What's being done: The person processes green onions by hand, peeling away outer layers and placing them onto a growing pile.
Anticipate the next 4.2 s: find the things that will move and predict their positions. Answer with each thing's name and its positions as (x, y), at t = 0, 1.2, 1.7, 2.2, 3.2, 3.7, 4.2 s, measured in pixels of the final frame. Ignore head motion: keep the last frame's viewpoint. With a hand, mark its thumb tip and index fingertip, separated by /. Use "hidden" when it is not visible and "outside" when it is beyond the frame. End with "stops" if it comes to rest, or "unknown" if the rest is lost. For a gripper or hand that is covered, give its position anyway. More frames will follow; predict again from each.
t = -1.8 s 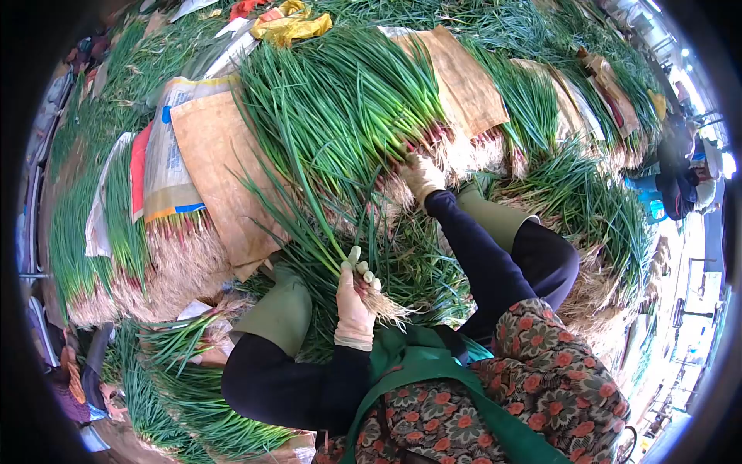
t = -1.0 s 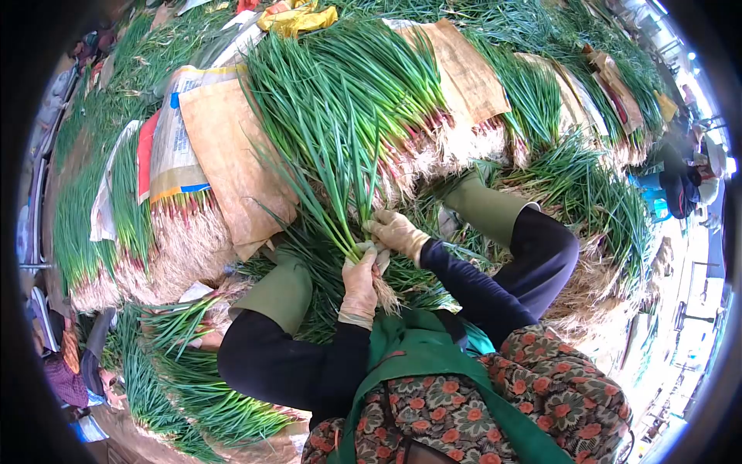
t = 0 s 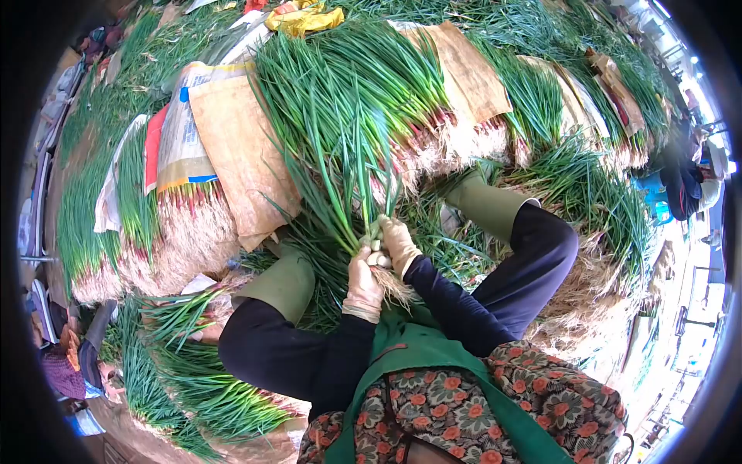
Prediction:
bunch of green onions: (350, 226) (352, 214) (348, 226) (165, 258) hidden hidden hidden
bunch of green onions: hidden hidden hidden hidden (287, 230) (287, 175) (301, 137)
left hand: (364, 241)/(369, 244) (357, 240)/(375, 226) (371, 242)/(384, 232) (365, 266)/(372, 257) (317, 233)/(318, 221) (315, 180)/(310, 176) (322, 140)/(330, 139)
right hand: (384, 214)/(379, 221) (368, 235)/(368, 231) (378, 224)/(374, 226) (214, 269)/(209, 261) (332, 258)/(342, 255) (396, 185)/(405, 170) (386, 151)/(379, 145)

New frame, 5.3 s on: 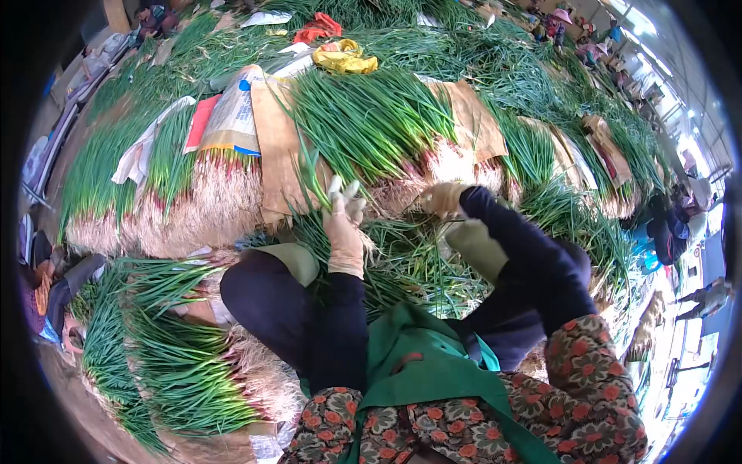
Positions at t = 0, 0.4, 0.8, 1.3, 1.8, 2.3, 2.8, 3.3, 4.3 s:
bunch of green onions: (321, 195) (300, 211) (309, 203) (334, 200) (326, 198) (317, 198) (302, 193) (324, 200) (320, 196)
left hand: (338, 194)/(340, 183) (327, 211)/(332, 205) (339, 215)/(342, 212) (357, 211)/(366, 216) (348, 209)/(354, 212) (338, 212)/(338, 214) (326, 202)/(333, 199) (348, 211)/(349, 212) (339, 214)/(335, 210)
right hand: (423, 208)/(426, 204) (404, 179)/(402, 178) (373, 208)/(379, 204) (387, 210)/(388, 195) (369, 197)/(368, 201) (364, 219)/(362, 214) (348, 197)/(352, 192) (352, 202)/(351, 204) (378, 191)/(374, 191)

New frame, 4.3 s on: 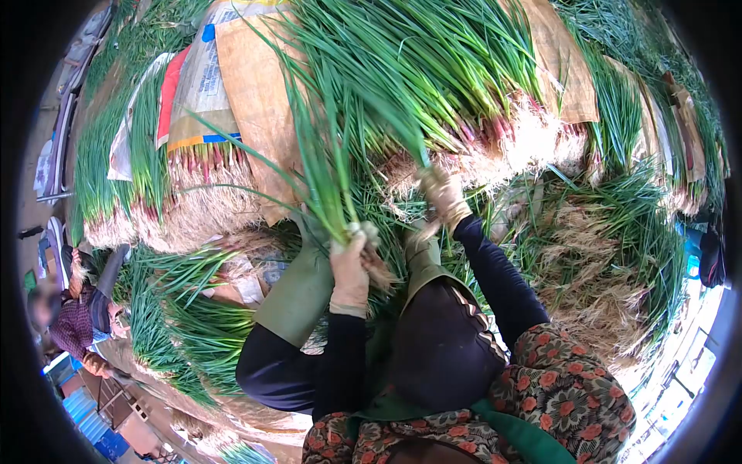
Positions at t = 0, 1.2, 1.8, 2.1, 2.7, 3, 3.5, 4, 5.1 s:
bunch of green onions: (330, 203) (326, 199) (313, 195) (292, 204) (311, 193) (318, 188) (328, 197) (325, 196) (329, 209)
left hand: (359, 233)/(355, 222) (366, 226)/(366, 219) (350, 219)/(354, 210) (341, 230)/(346, 216) (357, 211)/(360, 197) (356, 214)/(357, 207) (361, 227)/(358, 221) (350, 225)/(359, 226) (348, 247)/(359, 232)
right hand: (420, 175)/(414, 170) (444, 195)/(444, 164) (503, 199)/(499, 192) (352, 182)/(368, 173) (384, 170)/(391, 163) (384, 214)/(379, 198) (357, 186)/(363, 183) (382, 186)/(380, 193) (358, 252)/(364, 249)

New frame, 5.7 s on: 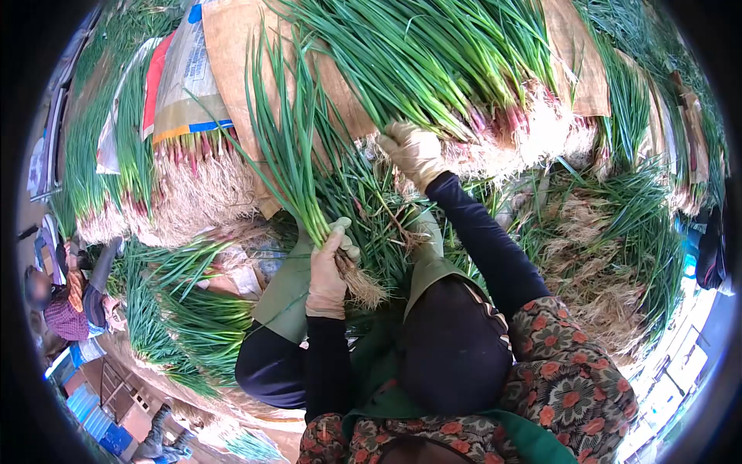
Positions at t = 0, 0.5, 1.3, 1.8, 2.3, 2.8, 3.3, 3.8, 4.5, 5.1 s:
bunch of green onions: (306, 206) (302, 204) (315, 196) (274, 221) (305, 202) (356, 167) (381, 331) (408, 201) (380, 203) (384, 210)
few thin green onions: hidden hidden (382, 125) (353, 130) (441, 117) (680, 340) hidden hidden hidden hidden
left hand: (341, 229)/(348, 222) (342, 227)/(345, 220) (344, 223)/(346, 222) (303, 241)/(313, 237) (334, 234)/(340, 223) (389, 191)/(416, 163) (486, 305)/(522, 220) (463, 199)/(458, 208) (426, 229)/(432, 226) (428, 226)/(433, 218)
right hand: (380, 142)/(387, 137) (383, 191)/(385, 185) (397, 151)/(409, 145) (366, 164)/(368, 155) (457, 161)/(457, 149) (674, 344)/(681, 342) (497, 394)/(488, 304) (493, 160)/(493, 144) (442, 161)/(433, 157) (454, 230)/(447, 211)

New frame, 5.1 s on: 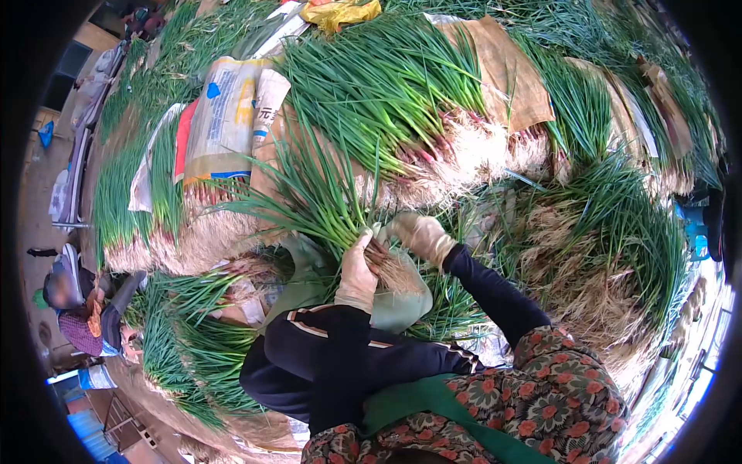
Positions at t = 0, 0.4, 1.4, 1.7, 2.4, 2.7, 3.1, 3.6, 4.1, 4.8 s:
left hand: (369, 231)/(373, 226) (368, 239)/(379, 237) (374, 224)/(382, 232) (366, 232)/(375, 234) (382, 242)/(386, 246) (373, 236)/(377, 229) (372, 229)/(381, 226) (372, 233)/(377, 234) (361, 232)/(366, 238) (355, 230)/(359, 227)
right hand: (388, 231)/(387, 222) (375, 211)/(371, 220) (397, 241)/(392, 234) (374, 207)/(368, 208) (390, 228)/(391, 232) (394, 251)/(399, 249) (393, 165)/(401, 159) (406, 180)/(411, 175) (357, 216)/(358, 216) (372, 220)/(380, 216)

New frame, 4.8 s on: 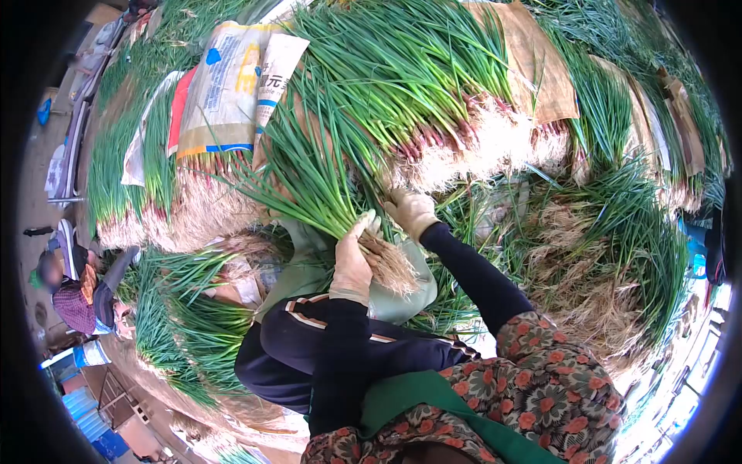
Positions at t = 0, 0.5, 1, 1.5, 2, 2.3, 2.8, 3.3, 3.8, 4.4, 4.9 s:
bunch of green onions: (329, 209) (337, 207) (323, 207) (330, 204) (318, 201) (320, 201) (313, 205) (333, 208) (338, 220) (343, 215) (332, 210)
left hand: (365, 217)/(370, 214) (372, 221)/(375, 220) (352, 218)/(362, 215) (363, 212)/(371, 208) (342, 216)/(353, 203) (339, 215)/(353, 204) (342, 216)/(351, 208) (367, 224)/(377, 219) (376, 237)/(381, 236) (383, 236)/(389, 243) (369, 225)/(374, 220)
right hand: (384, 206)/(392, 201) (372, 212)/(371, 206) (381, 190)/(389, 184) (381, 204)/(379, 200) (370, 240)/(367, 239) (389, 184)/(395, 178) (374, 202)/(380, 198) (413, 207)/(420, 183) (408, 220)/(416, 216) (368, 205)/(374, 212) (400, 196)/(405, 192)

